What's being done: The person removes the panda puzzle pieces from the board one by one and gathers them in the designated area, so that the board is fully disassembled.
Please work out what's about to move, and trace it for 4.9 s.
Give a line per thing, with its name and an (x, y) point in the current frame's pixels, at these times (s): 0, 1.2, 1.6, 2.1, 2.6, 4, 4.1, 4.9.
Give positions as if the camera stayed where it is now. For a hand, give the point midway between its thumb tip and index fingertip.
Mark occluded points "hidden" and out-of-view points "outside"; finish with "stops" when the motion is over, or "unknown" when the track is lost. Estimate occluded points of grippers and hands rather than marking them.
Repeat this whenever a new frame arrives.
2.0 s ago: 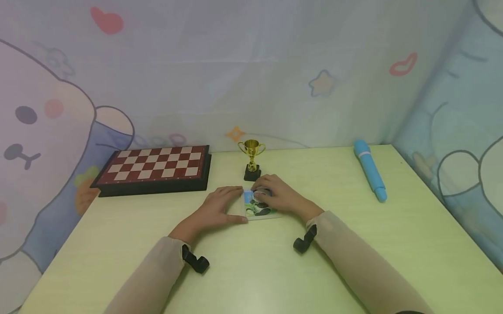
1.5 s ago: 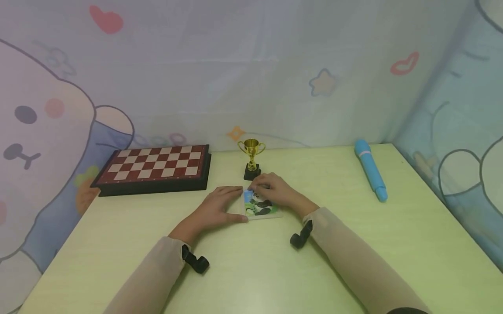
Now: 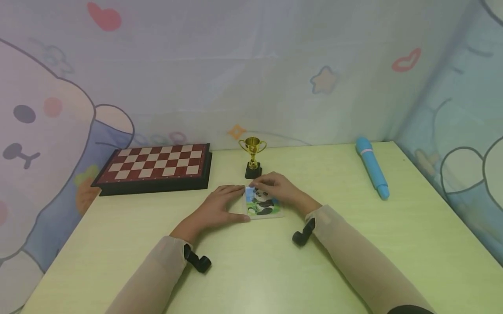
blue sky corner puzzle piece: (251, 189) (297, 175) (292, 179) stops
right hand: (251, 184) (290, 172) (286, 175) (286, 175) (274, 177) (253, 190) stops

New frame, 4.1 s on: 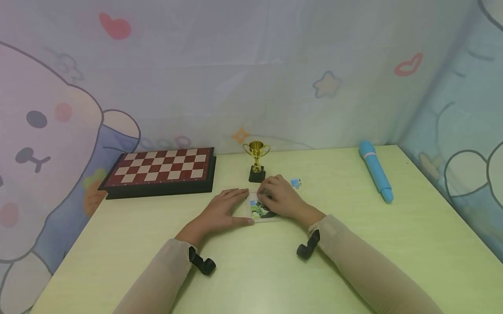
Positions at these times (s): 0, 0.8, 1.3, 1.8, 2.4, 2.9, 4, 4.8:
panda face puzzle piece: hidden (264, 194) (265, 194) (265, 194) (269, 187) (313, 177) (306, 182) (310, 182)
right hand: (257, 193) (257, 193) (258, 191) (258, 194) (263, 187) (303, 174) (301, 175) (267, 194)

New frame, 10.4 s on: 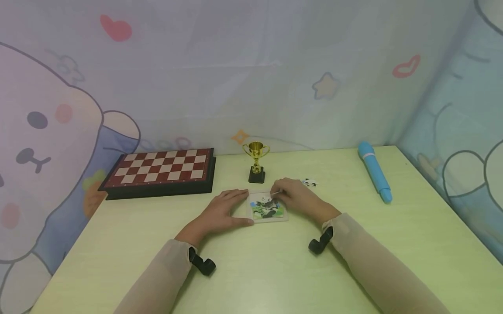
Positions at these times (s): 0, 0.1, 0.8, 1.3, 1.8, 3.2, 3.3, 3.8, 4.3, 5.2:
blue corner puzzle piece with panda ear: (276, 194) (276, 193) (279, 191) (279, 191) (319, 177) (324, 182) stops
right hand: (270, 193) (270, 192) (270, 194) (270, 194) (310, 171) (319, 172) (317, 169) (258, 199) (255, 204) (253, 199)

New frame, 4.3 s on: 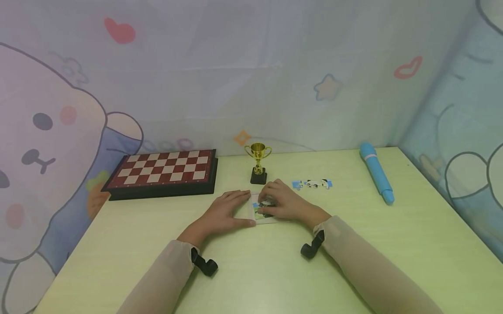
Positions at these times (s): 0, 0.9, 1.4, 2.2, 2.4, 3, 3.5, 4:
blue and green edge puzzle piece: (257, 206) (257, 202) (260, 199) (301, 190) (301, 193) (299, 195) (298, 195) hidden
right hand: (257, 204) (255, 200) (258, 198) (295, 191) (296, 193) (294, 195) (293, 194) (268, 201)

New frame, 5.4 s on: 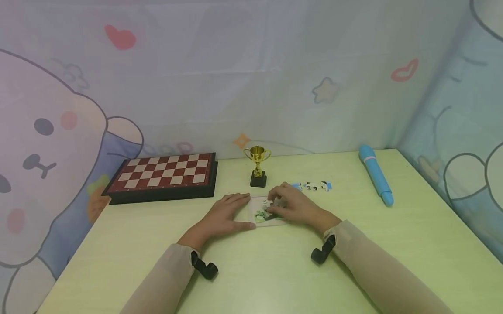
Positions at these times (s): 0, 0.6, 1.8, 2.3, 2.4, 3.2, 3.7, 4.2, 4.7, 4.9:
black and white panda body puzzle piece: (269, 206) (269, 204) (309, 196) (314, 197) (314, 197) (314, 197) (315, 197) (313, 198) hidden hidden
right hand: (265, 202) (267, 200) (302, 191) (310, 192) (310, 192) (310, 192) (311, 190) (307, 190) (285, 199) (277, 201)

